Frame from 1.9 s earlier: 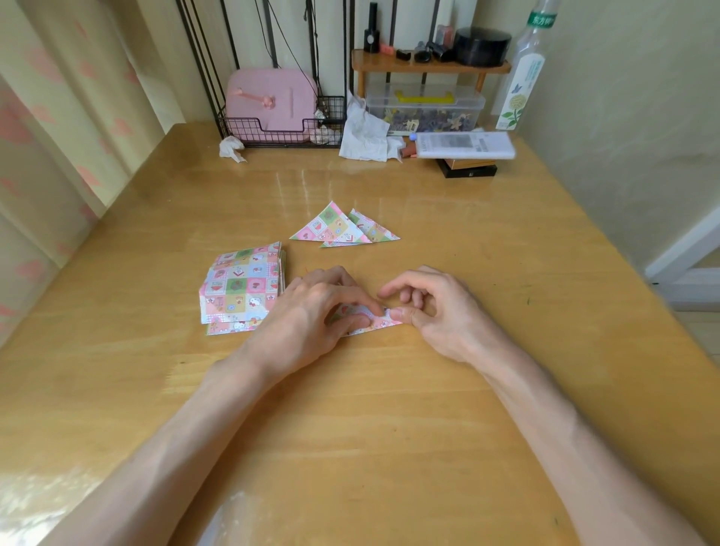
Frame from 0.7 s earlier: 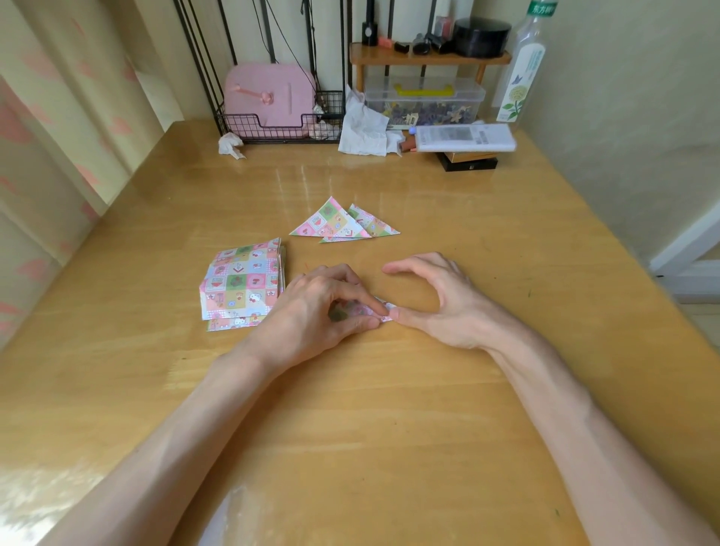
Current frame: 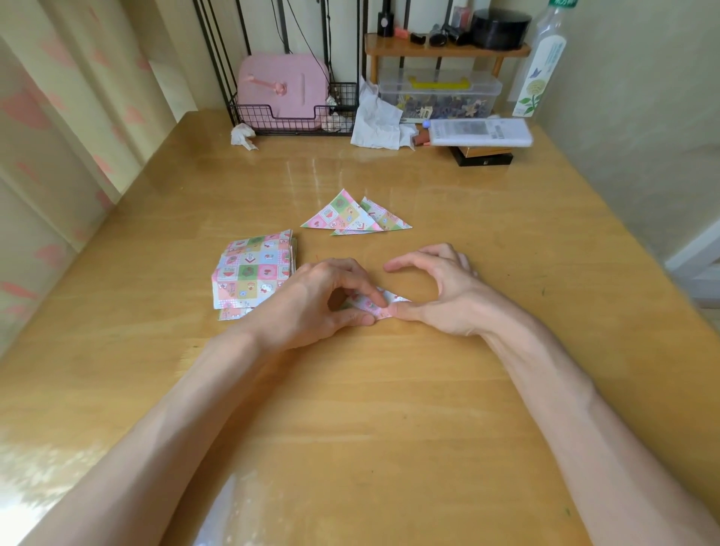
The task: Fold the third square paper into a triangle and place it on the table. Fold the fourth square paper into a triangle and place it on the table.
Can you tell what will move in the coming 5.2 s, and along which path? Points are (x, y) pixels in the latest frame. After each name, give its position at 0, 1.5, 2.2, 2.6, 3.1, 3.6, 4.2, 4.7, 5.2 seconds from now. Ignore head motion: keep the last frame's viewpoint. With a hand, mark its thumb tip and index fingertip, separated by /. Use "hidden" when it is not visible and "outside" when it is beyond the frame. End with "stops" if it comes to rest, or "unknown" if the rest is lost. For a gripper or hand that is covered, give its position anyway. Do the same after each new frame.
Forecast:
pink patterned origami paper: (370, 304) (358, 301) (360, 291) (357, 284) (364, 262) (370, 265) (368, 260) (376, 208) (365, 216)
left hand: (375, 319)/(387, 305) (369, 292)/(366, 251) (372, 266)/(368, 277) (368, 259)/(363, 271) (373, 279)/(366, 291) (364, 282)/(364, 287) (350, 272)/(350, 280) (299, 212)/(315, 228) (281, 200)/(299, 217)
right hand: (384, 309)/(383, 267) (372, 287)/(380, 281) (373, 274)/(375, 280) (384, 270)/(377, 283) (387, 266)/(382, 270) (387, 276)/(388, 280) (398, 266)/(392, 268) (399, 221)/(398, 209) (384, 220)/(368, 220)

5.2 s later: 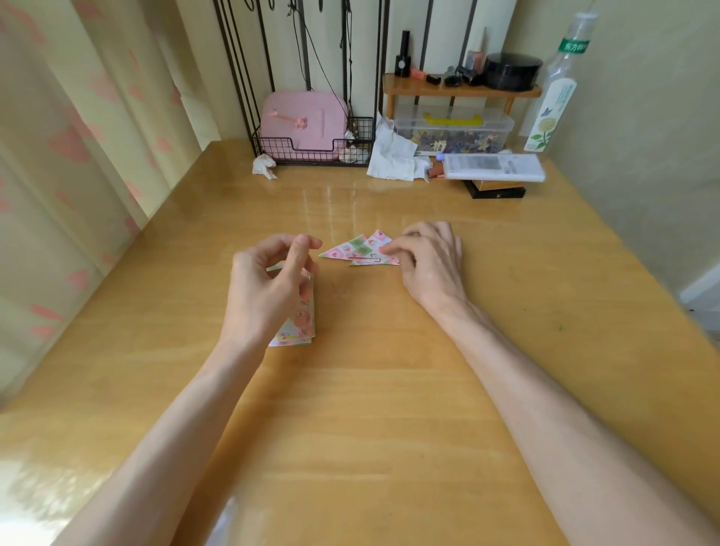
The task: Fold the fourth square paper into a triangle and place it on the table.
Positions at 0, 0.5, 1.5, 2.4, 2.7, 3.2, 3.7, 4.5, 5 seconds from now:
pink patterned origami paper with white back: (296, 314) (296, 314) (222, 308) (225, 285) (335, 265) (388, 320) (391, 336) (401, 323) (394, 366)
left hand: (304, 234)/(320, 251) (269, 223)/(287, 237) (219, 215)/(243, 227) (242, 202)/(273, 225) (333, 256)/(330, 246) (372, 303)/(373, 287) (379, 299)/(378, 268) (347, 269)/(355, 267) (372, 297)/(376, 288)
right hand: (399, 251)/(384, 250) (407, 243)/(389, 238) (261, 328)/(288, 324) (328, 254)/(324, 266) (411, 255)/(403, 269) (445, 323)/(413, 279) (430, 344)/(417, 345) (438, 339)/(422, 321) (446, 321)/(418, 297)

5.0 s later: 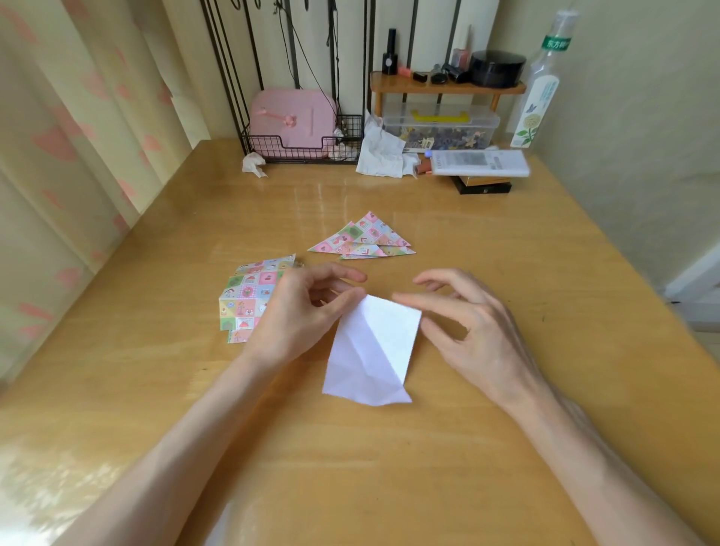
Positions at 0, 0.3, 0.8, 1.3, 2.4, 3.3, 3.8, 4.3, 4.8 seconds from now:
pink patterned origami paper with white back: (372, 349) (375, 297) (397, 311) (405, 318) (401, 318) stops
left hand: (359, 289)/(363, 281) (331, 290)/(342, 281) (363, 335)/(380, 319) (375, 337)/(371, 338) (367, 314)/(340, 332) (368, 315)/(339, 331) (359, 320)/(338, 327) (366, 317)/(341, 326) (356, 321)/(341, 327)
right hand: (432, 312)/(403, 289) (374, 341)/(387, 310) (434, 327)/(417, 324) (411, 345)/(414, 342) (402, 309)/(404, 307) stops

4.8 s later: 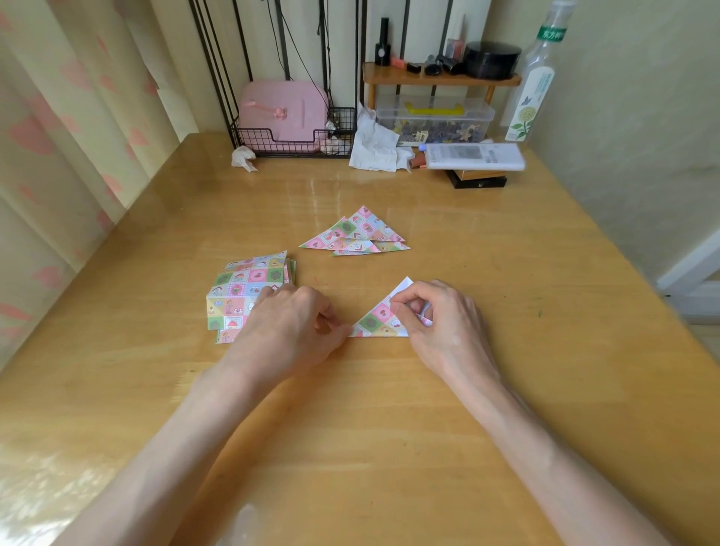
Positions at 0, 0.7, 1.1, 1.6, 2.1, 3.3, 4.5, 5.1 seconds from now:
left hand: (350, 319)/(334, 325) (349, 323)/(335, 314) (326, 312)/(362, 318) (375, 326)/(377, 322) (380, 330)/(371, 316) (357, 331)/(375, 315) (337, 319)/(370, 316) (366, 330)/(373, 316)
right hand: (400, 304)/(396, 308) (396, 303)/(393, 306) (397, 304)/(388, 305) (396, 305)/(388, 307) (378, 324)/(390, 310) (353, 332)/(393, 306) (335, 333)/(388, 305) (358, 328)/(386, 314)

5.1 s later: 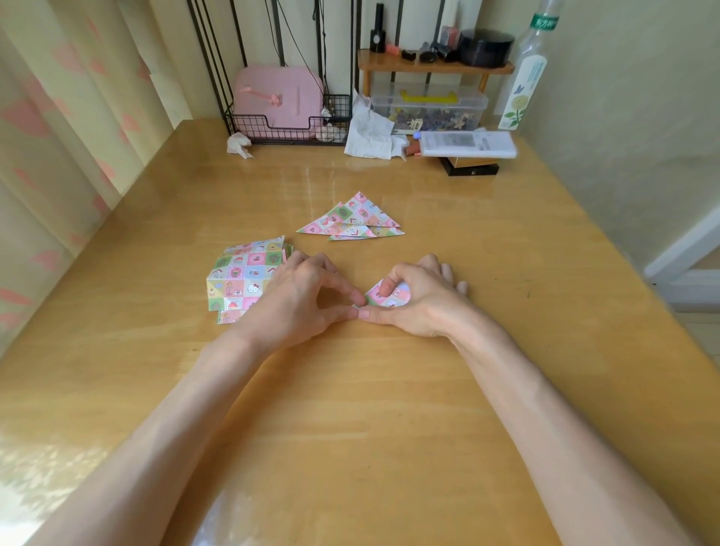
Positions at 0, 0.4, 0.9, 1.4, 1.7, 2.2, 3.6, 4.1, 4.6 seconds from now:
left hand: (362, 311)/(369, 297) (375, 310)/(363, 299) (372, 310)/(387, 290) (379, 306)/(383, 296) (379, 306)/(383, 296) (378, 305)/(384, 295) (369, 309)/(371, 298) (354, 308)/(360, 303) (351, 312)/(358, 302)
right hand: (355, 309)/(381, 296) (370, 304)/(394, 287) (384, 302)/(408, 275) (394, 297)/(410, 275) (397, 301)/(410, 276) (409, 302)/(413, 277) (381, 302)/(393, 303) (363, 308)/(390, 299) (349, 316)/(384, 298)

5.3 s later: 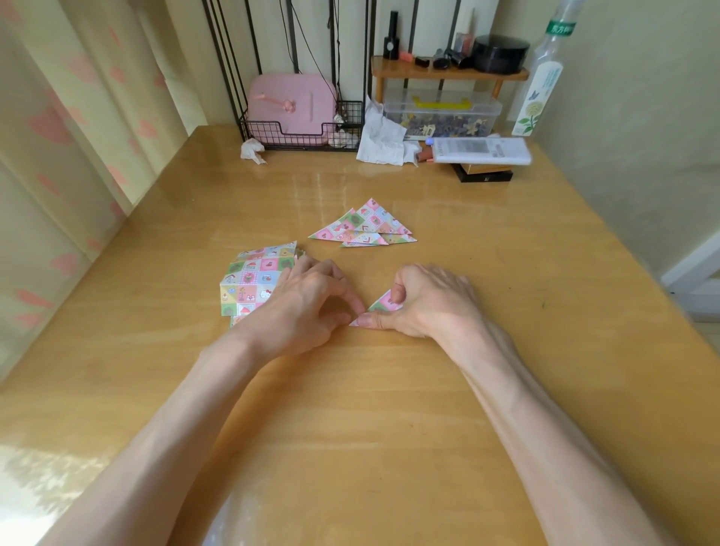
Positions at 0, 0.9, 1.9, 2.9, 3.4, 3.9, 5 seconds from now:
pink patterned origami paper with white back: (385, 306) (408, 303) (398, 301) (386, 300) (386, 299) (386, 299) (380, 302)
left hand: (348, 313)/(368, 309) (365, 318)/(366, 311) (367, 306)/(384, 303) (377, 333)/(380, 327) (390, 337)/(381, 327) (394, 330)/(384, 319) (361, 319)/(371, 303)
right hand: (348, 321)/(393, 296) (403, 322)/(442, 295) (411, 332)/(409, 311) (389, 326)/(396, 325) (388, 324)/(394, 321) (388, 322)/(394, 318) (378, 327)/(389, 315)

